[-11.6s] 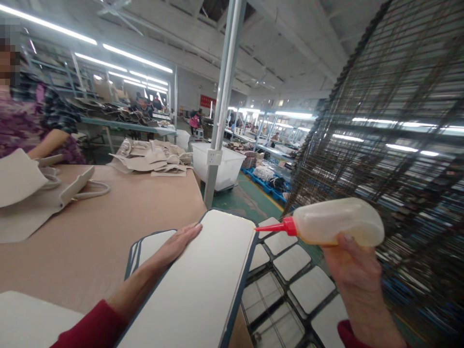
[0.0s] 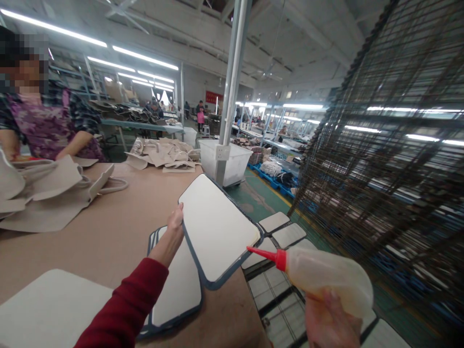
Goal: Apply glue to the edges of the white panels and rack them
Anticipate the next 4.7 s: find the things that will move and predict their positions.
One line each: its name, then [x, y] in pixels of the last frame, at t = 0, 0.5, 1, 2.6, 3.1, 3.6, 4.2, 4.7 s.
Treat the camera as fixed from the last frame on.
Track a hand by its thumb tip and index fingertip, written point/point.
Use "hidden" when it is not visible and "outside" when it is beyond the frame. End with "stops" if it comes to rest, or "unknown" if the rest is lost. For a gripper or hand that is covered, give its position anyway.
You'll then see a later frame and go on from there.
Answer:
translucent glue bottle with red nozzle: [325, 276] [315, 273] [330, 261] [274, 286] [357, 257] [386, 280] [418, 313] [422, 328]
white panel with dark blue border: [218, 229] hidden hidden [201, 242] [175, 276] [177, 292] [184, 288] [180, 287]
right hand: [327, 279]/[341, 274] [316, 279]/[328, 276] [335, 264]/[323, 253] [290, 286]/[279, 274] [369, 268]/[371, 238] [410, 298]/[405, 251] [447, 339]/[407, 261] outside/[403, 268]

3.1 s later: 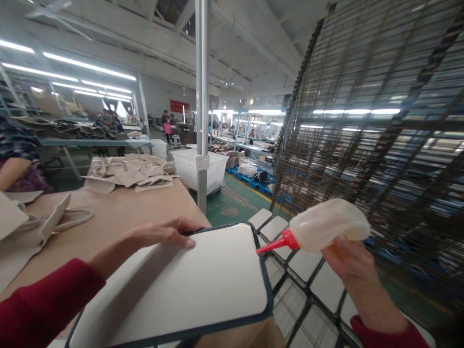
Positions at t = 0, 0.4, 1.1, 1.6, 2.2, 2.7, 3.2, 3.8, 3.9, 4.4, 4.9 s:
translucent glue bottle with red nozzle: [325, 226] [343, 236] [362, 251] [366, 259] [364, 261] hidden hidden [337, 265] [334, 265] [328, 267] [326, 270]
white panel with dark blue border: [185, 287] [191, 300] [197, 295] [192, 296] [187, 302] [189, 300] [196, 292] [201, 290] [202, 290] [203, 291] [207, 291]
left hand: [190, 251]/[206, 234] [204, 255]/[220, 252] [211, 252]/[226, 248] [205, 252]/[222, 247] [201, 253]/[218, 244] [200, 254]/[215, 241] [202, 254]/[215, 239] [204, 252]/[214, 239] [205, 252]/[214, 238] [207, 247]/[215, 235] [209, 245]/[217, 234]
right hand: [332, 231]/[331, 211] [356, 242]/[350, 214] [377, 260]/[352, 220] [382, 268]/[350, 225] [369, 269]/[358, 247] unknown

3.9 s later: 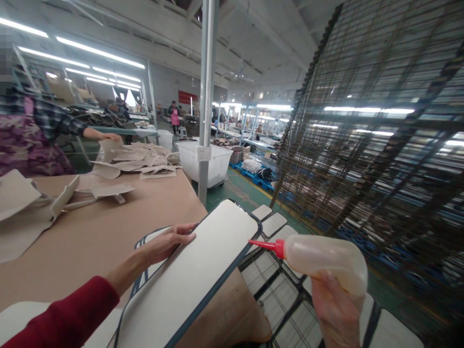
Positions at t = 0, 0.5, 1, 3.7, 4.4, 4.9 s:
translucent glue bottle with red nozzle: [322, 260] [316, 261] [313, 264] [312, 267] [284, 224] [285, 225]
white panel with dark blue border: [193, 273] [193, 273] [197, 274] [210, 228] [213, 255] [212, 259]
left hand: [198, 238]/[208, 227] [200, 234]/[210, 224] [203, 232]/[212, 222] [208, 197]/[206, 195] [218, 215]/[220, 208] [220, 218]/[223, 211]
right hand: [319, 262]/[333, 248] [312, 264]/[325, 249] [306, 267]/[320, 254] [320, 268]/[312, 250] [286, 231]/[301, 216] [284, 236]/[296, 225]

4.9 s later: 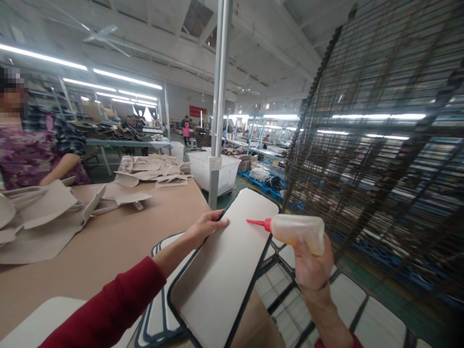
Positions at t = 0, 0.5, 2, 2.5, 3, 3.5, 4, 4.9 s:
translucent glue bottle with red nozzle: [296, 231] [262, 285] [336, 236] [373, 254] [324, 254] [293, 257] [288, 248] [286, 250]
white panel with dark blue border: [226, 262] [215, 260] [193, 298] [193, 287] [201, 283] [221, 277] [223, 273] [219, 280]
left hand: [234, 223]/[235, 217] [217, 225]/[222, 217] [199, 257]/[216, 249] [201, 252]/[215, 246] [210, 253]/[215, 240] [209, 261]/[214, 247] [210, 261]/[216, 246] [220, 242]/[223, 233]
right hand: [295, 242]/[306, 232] [280, 280]/[285, 254] [347, 245]/[330, 212] [388, 266]/[367, 231] [328, 254]/[331, 241] [298, 253]/[297, 251] [292, 243]/[291, 240] [289, 252]/[295, 243]

